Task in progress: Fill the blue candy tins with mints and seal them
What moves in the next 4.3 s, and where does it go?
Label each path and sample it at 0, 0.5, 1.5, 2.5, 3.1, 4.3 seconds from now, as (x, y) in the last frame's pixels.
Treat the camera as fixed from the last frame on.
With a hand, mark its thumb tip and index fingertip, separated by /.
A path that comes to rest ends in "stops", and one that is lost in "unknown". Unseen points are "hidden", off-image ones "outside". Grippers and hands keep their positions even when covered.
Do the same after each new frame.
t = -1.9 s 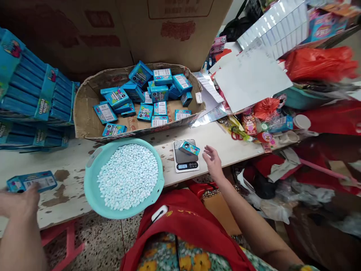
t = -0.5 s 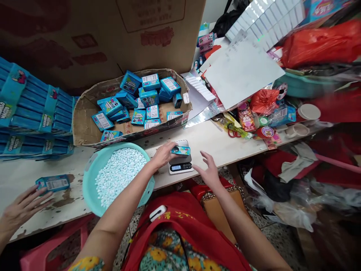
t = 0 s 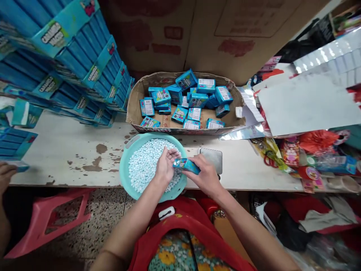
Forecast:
blue candy tin: (186, 165) (188, 163) (216, 161) (225, 164) (226, 162) (56, 155)
left hand: (167, 144)/(176, 150) (174, 150)/(175, 149) (175, 153)/(171, 150) (220, 167)/(224, 155) (221, 165)/(225, 157) (121, 167)/(119, 157)
right hand: (183, 170)/(184, 159) (190, 172)/(193, 161) (245, 187)/(244, 183) (240, 191)/(238, 188) (226, 194)/(225, 192) (201, 183)/(213, 174)

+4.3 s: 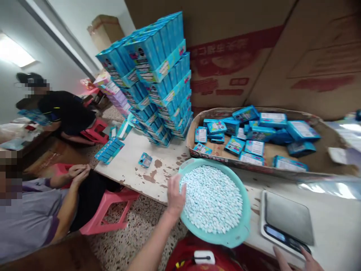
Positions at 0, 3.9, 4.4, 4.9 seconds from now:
teal basin of mints: (213, 201) (291, 227) (286, 218) (286, 218)
white sticker backing sheet: hidden hidden (287, 137) (271, 127)
holographic sticker sheet: hidden hidden (295, 111) (270, 111)
left hand: (181, 183)/(180, 173) (252, 193)/(246, 192) (236, 162)/(222, 159) (262, 112)/(250, 108)

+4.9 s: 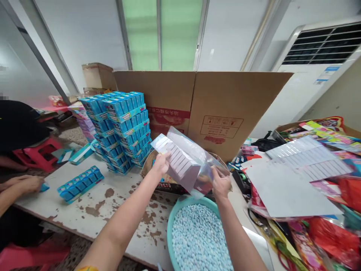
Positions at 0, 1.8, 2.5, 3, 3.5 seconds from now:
white sticker backing sheet: (180, 160) (120, 245) (118, 242) hidden hidden
holographic sticker sheet: (199, 153) (180, 175) (180, 175) (180, 175) hidden
display tray of blue tins: (81, 184) (94, 185) (123, 204) (115, 197) (102, 186)
left hand: (173, 151)/(171, 149) (102, 180)/(106, 179) (117, 191)/(119, 185) unknown
right hand: (212, 168)/(213, 168) (143, 220)/(142, 221) (132, 237)/(131, 239) unknown

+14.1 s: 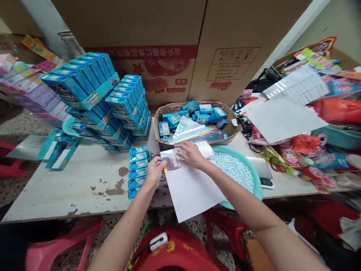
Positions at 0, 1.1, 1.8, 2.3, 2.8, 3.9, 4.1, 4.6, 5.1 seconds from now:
white sticker backing sheet: (192, 183) (186, 176) (169, 172) (169, 172) (169, 172) (193, 167) (186, 174) (186, 181) (188, 182)
left hand: (169, 162)/(166, 161) (167, 148)/(167, 149) (129, 194)/(132, 192) (125, 193)/(125, 193) (138, 209)/(134, 193) (170, 159)/(170, 151) (165, 154)/(164, 155) (166, 154)/(164, 159) (167, 152)/(166, 158)
right hand: (176, 153)/(174, 147) (186, 154)/(186, 154) (141, 191)/(140, 193) (137, 191)/(135, 194) (140, 188)/(137, 185) (175, 191)/(171, 183) (167, 176)/(167, 169) (170, 155)/(166, 144) (169, 155)/(169, 154)

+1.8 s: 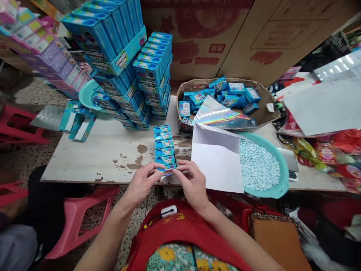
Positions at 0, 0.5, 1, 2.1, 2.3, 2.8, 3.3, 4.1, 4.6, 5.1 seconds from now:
white sticker backing sheet: (217, 159) (217, 159) (217, 159) (230, 152) (224, 159) (219, 165) (218, 166) (217, 159) stops
left hand: (164, 171)/(166, 170) (154, 169)/(154, 170) (164, 185)/(158, 170) (207, 141)/(203, 132) (200, 134)/(198, 135) (199, 135)/(195, 140) (199, 133)/(197, 139) (169, 149)/(170, 149) (154, 161)/(154, 160) unknown
right hand: (177, 171)/(176, 172) (166, 169)/(165, 172) (169, 167)/(167, 164) (207, 173)/(202, 165) (203, 158)/(203, 151) (203, 136)/(200, 124) (204, 136)/(202, 135) (179, 147)/(179, 148) (171, 158)/(169, 157) (173, 156)/(171, 156)

